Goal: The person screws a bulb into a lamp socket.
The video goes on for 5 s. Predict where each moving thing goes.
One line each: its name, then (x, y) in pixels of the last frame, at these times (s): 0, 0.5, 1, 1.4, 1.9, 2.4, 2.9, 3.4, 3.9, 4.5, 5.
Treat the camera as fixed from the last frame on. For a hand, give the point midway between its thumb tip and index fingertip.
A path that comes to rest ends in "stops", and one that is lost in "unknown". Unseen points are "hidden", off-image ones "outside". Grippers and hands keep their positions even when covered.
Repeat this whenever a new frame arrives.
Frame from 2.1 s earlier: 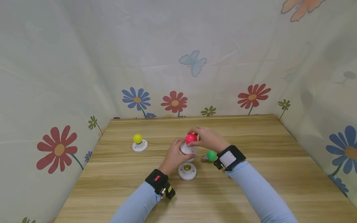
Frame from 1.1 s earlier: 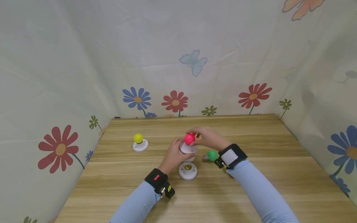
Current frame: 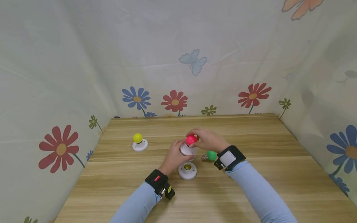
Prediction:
red light bulb: (191, 140) (189, 138) (190, 137) (189, 137) (190, 138) (188, 138) (180, 136) (175, 132) (160, 131) (161, 136) (160, 136)
white lamp socket: (188, 150) (187, 149) (187, 148) (186, 149) (188, 149) (186, 150) (179, 146) (174, 142) (161, 139) (163, 142) (161, 143)
left hand: (194, 146) (194, 145) (194, 145) (194, 145) (195, 146) (192, 145) (186, 142) (180, 138) (166, 136) (166, 140) (172, 140)
right hand: (191, 141) (189, 139) (188, 138) (187, 137) (188, 139) (187, 137) (220, 130) (227, 147) stops

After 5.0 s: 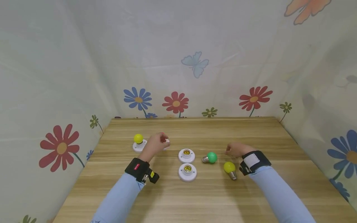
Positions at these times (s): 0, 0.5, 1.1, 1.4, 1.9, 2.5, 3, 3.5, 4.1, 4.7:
white lamp socket: (187, 172) (187, 172) (190, 170) (189, 170) (190, 131) (188, 138) (190, 140) (192, 141) (190, 144) (191, 144)
yellow light bulb: (230, 170) (230, 170) (230, 170) (230, 170) (230, 170) (230, 170) (231, 171) (199, 126) (192, 134) (192, 134)
left hand: (172, 141) (178, 166) (191, 169) (190, 170) (194, 130) (191, 137) (193, 139) (195, 139) stops
right hand: (227, 152) (227, 152) (226, 152) (227, 152) (226, 151) (223, 156) (227, 165) (197, 125) (191, 132) (191, 133)

